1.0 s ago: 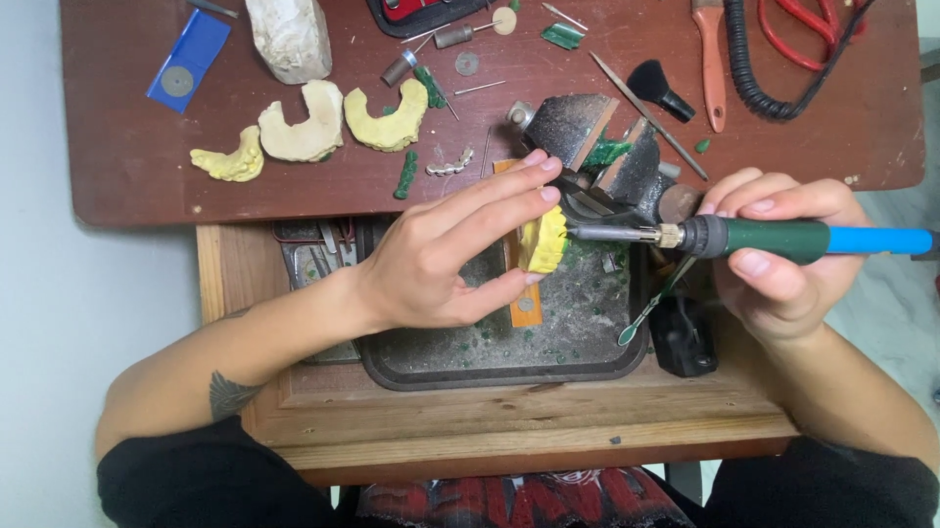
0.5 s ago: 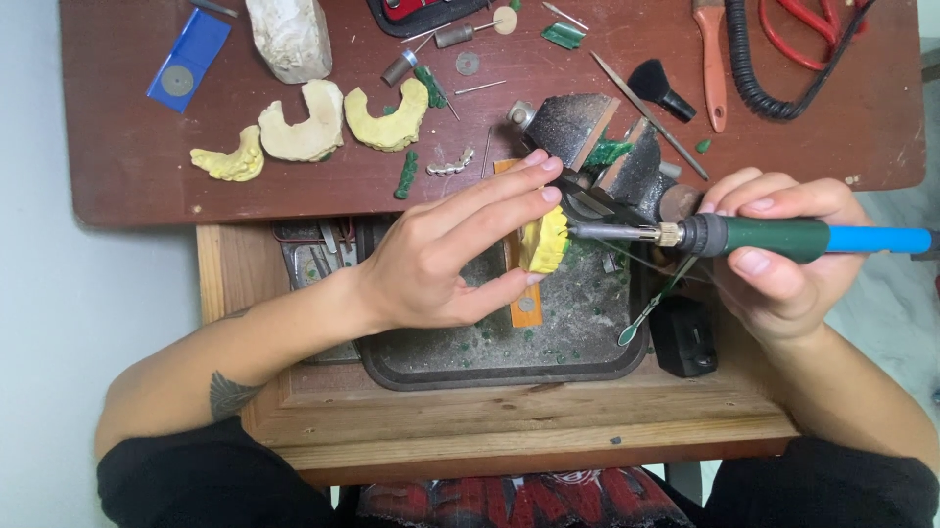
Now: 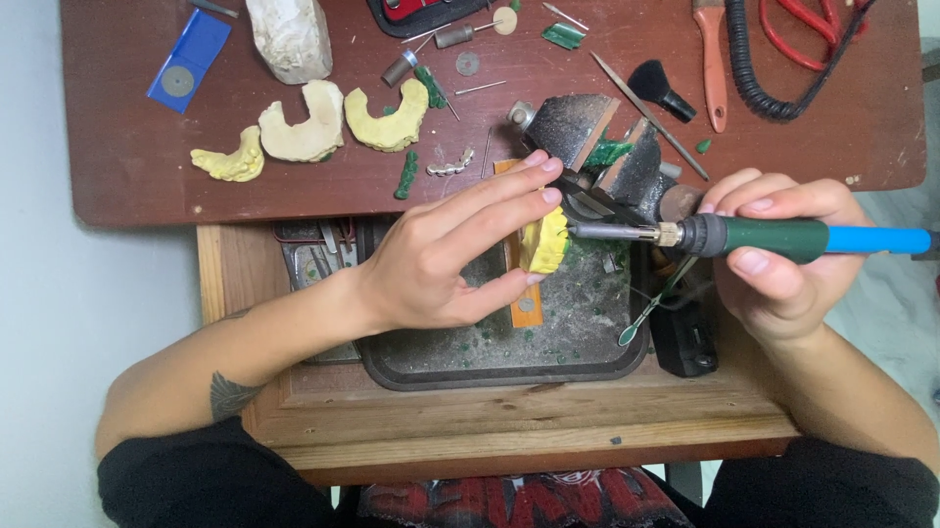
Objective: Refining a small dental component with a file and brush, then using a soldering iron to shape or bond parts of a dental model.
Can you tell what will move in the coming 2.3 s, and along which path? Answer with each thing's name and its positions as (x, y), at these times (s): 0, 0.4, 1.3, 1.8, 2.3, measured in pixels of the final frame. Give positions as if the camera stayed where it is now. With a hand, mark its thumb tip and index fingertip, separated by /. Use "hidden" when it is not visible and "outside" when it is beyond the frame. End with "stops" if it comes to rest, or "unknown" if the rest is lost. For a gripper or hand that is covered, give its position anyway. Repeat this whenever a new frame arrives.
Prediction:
green and blue soldering iron: (756, 238) (756, 236) (755, 236) (753, 235) (780, 236)
left hand: (538, 263)/(553, 201) (537, 264)/(552, 201) (539, 264)/(552, 201) (538, 265)/(552, 203) (530, 239)/(548, 217)
right hand: (737, 251)/(756, 216) (737, 251)/(759, 215) (735, 250)/(757, 214) (733, 248)/(757, 212) (762, 252)/(780, 212)

